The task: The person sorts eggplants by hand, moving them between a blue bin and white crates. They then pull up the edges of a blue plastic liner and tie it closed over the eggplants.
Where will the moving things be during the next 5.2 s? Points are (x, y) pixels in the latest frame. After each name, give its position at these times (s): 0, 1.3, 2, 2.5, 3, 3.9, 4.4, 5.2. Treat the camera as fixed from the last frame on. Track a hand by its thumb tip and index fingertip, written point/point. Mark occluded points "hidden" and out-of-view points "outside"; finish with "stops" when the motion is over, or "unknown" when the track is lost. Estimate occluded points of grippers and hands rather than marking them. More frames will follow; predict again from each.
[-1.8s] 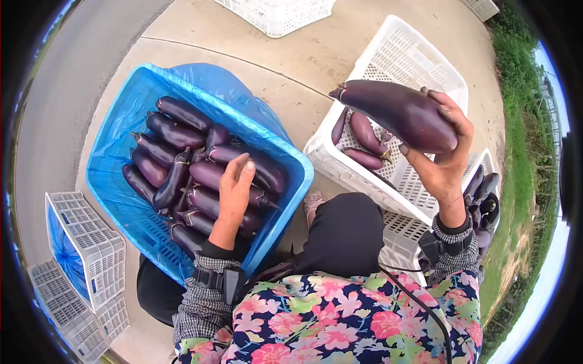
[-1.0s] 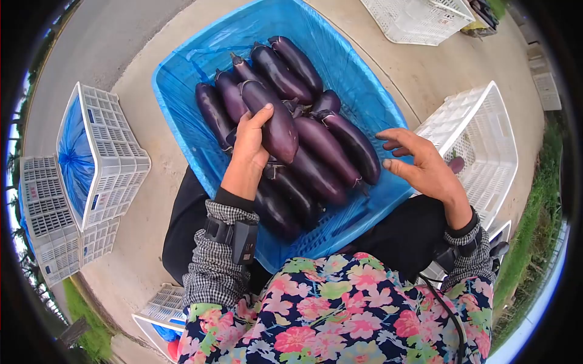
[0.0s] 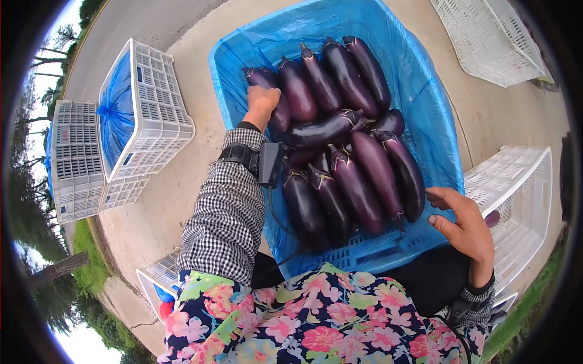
plump dark purple eggplant: (271, 98) (362, 95) (401, 114) (374, 113) stops
slender purple eggplant: (458, 184) (458, 184) (458, 184) (458, 184) (458, 184) (511, 207) (267, 96) (263, 96)
left hand: (275, 95)/(249, 91) (328, 147)/(324, 120) (308, 155)/(312, 131) (383, 123)/(375, 94) (377, 119)/(373, 93) (503, 225)/(483, 179) (271, 84)/(247, 84) (258, 107)/(247, 84)

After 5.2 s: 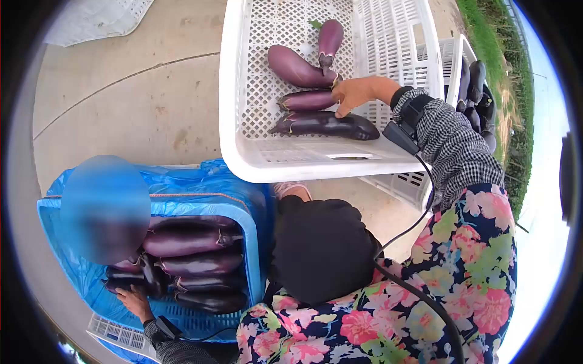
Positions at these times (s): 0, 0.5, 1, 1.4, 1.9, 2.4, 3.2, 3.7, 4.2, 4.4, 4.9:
fat curved reddish-purple eggplant: (298, 68) (298, 68) (299, 66) (316, 45) (154, 222) (131, 251) outside outside outside (308, 354) outside
light purple eggplant: (329, 42) (329, 42) (329, 42) (329, 42) (329, 42) (341, 37) (204, 137) outside (184, 341) (181, 338) outside
small tapered dark purple eggplant: (307, 101) (307, 101) (307, 101) (307, 101) (307, 101) (327, 51) outside outside outside outside outside
long blackish eggplant: (326, 126) (322, 125) (303, 129) (303, 129) (303, 129) (303, 129) hidden hidden hidden hidden hidden
left hand: (131, 287)/(116, 290) (139, 287)/(126, 286) (150, 294)/(137, 290) (111, 247)/(96, 224) (73, 241)/(133, 134) (91, 259)/(114, 214) outside outside outside (313, 362)/(311, 357) outside
right hand: (342, 118)/(336, 102) (341, 139)/(323, 118) (311, 86)/(309, 58) (322, 39)/(309, 33) (307, 24)/(298, 10) (317, 58)/(329, 53) (543, 240)/(258, 114) outside outside/(173, 341) outside/(171, 338) outside

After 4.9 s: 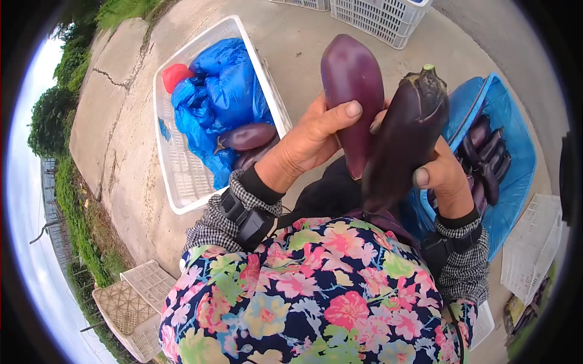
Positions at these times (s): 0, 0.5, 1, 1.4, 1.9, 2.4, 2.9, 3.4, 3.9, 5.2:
light purple eggplant: (353, 98) (240, 112) (227, 89) (319, 76) (488, 177) (485, 131) (481, 129) stops
small tapered dark purple eggplant: (405, 138) (426, 136) (313, 95) (231, 146) hidden hidden hidden hidden hidden hidden
left hand: (356, 98)/(369, 85) (248, 117)/(233, 98) (236, 107)/(203, 81) (294, 48)/(343, 50) (493, 185)/(520, 168) (494, 117)/(494, 109) (501, 146)/(502, 136) (476, 211)/(480, 208) (470, 282)/(477, 279) (511, 295)/(503, 292)
right hand: (416, 180)/(383, 121) (443, 143)/(416, 123) (347, 97)/(326, 83) (412, 113)/(391, 97) (515, 188)/(501, 162) (493, 136)/(497, 134) (491, 134)/(496, 136) outside outside (511, 310)/(509, 298)

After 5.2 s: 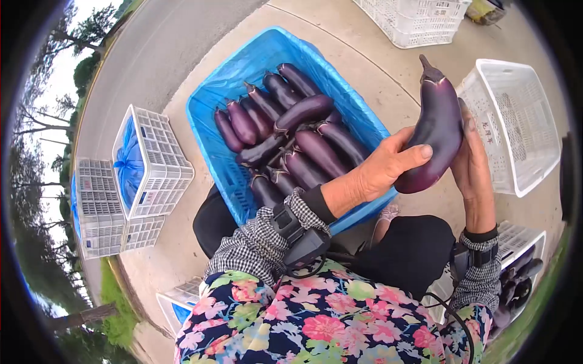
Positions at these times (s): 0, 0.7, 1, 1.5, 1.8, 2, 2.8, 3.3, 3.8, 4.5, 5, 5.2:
plump dark purple eggplant: (305, 112) (305, 112) (305, 112) (305, 112) (305, 112) (305, 112) (305, 112) (311, 110) (241, 106) (253, 105) stops
large curved dark eggplant: (435, 129) (243, 107) (247, 106) (235, 103) (236, 103) (234, 103) (283, 87) (333, 95) (325, 101) (286, 115) (294, 116) (303, 117)
left hand: (430, 150)/(434, 138) (194, 151)/(202, 145) (197, 155)/(203, 147) (218, 139)/(216, 127) (235, 140)/(231, 120) (237, 138)/(232, 119) (239, 137)/(234, 119) (304, 127)/(299, 99) (232, 95)/(244, 98) (241, 100)/(245, 90) (248, 97)/(242, 88) (247, 97)/(243, 89)
right hand: (475, 115)/(456, 100) (242, 120)/(252, 92) (238, 106)/(259, 90) (230, 113)/(244, 87) (244, 119)/(243, 93) (239, 117)/(241, 94) (288, 72)/(283, 81) (343, 84)/(329, 94) (332, 92)/(323, 98) (283, 127)/(296, 110) (299, 124)/(291, 108) (299, 121)/(291, 100)

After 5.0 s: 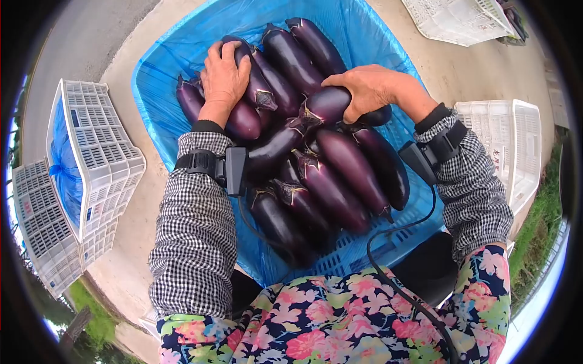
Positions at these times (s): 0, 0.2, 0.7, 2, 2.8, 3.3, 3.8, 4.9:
large curved dark eggplant: (335, 104) (338, 103) (324, 107) hidden (343, 125) stops
white crate full of eggplants: hidden hidden hidden (469, 315) (467, 284) (472, 264) (480, 276) (480, 276)
left hand: (248, 60)/(237, 45) (246, 61)/(237, 47) (241, 63)/(232, 50) (382, 137)/(381, 105) (444, 213)/(455, 192) (418, 189)/(423, 165) (420, 256)/(421, 230) (468, 356)/(494, 303)
right hand: (354, 122)/(330, 90) (337, 111)/(317, 74) (336, 117)/(315, 84) (437, 312)/(453, 310) (420, 318)/(421, 316) (465, 248)/(462, 250) (482, 286)/(485, 276) unknown

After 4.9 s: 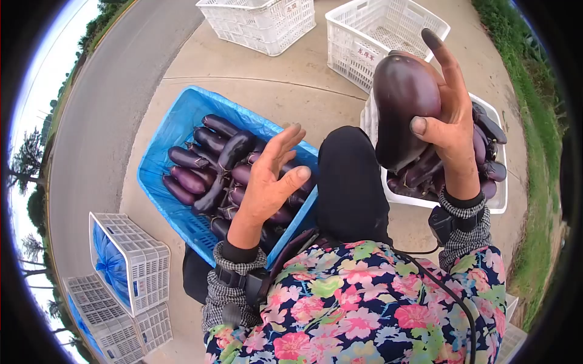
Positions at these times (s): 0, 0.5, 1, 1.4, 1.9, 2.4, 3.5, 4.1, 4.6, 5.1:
thick dark purple eggplant: (404, 109) (246, 177) (201, 146) (197, 149) stops
stout dark purple eggplant: (424, 111) (424, 111) (424, 111) (424, 111) (424, 111) (414, 94) (209, 120) (218, 123) stops
long purple eggplant: (442, 163) (442, 163) (442, 163) (442, 163) (442, 163) (442, 163) (442, 163) (442, 163) (442, 163) (436, 130)
left hand: (310, 173)/(296, 128) (207, 180)/(220, 175) (182, 157)/(163, 154) (185, 161)/(166, 152) (196, 174)/(184, 166) (209, 189)/(202, 178) (211, 111)/(205, 125) (208, 116)/(207, 126) (237, 154)/(224, 143) (241, 159)/(223, 144)
right hand: (414, 125)/(422, 40) (223, 181)/(234, 156) (192, 154)/(194, 132) (187, 156)/(189, 136) (474, 108)/(481, 103) (425, 123)/(427, 92) (228, 162)/(217, 144) (236, 180)/(236, 174) (472, 131)/(480, 122) (438, 122)/(446, 114)

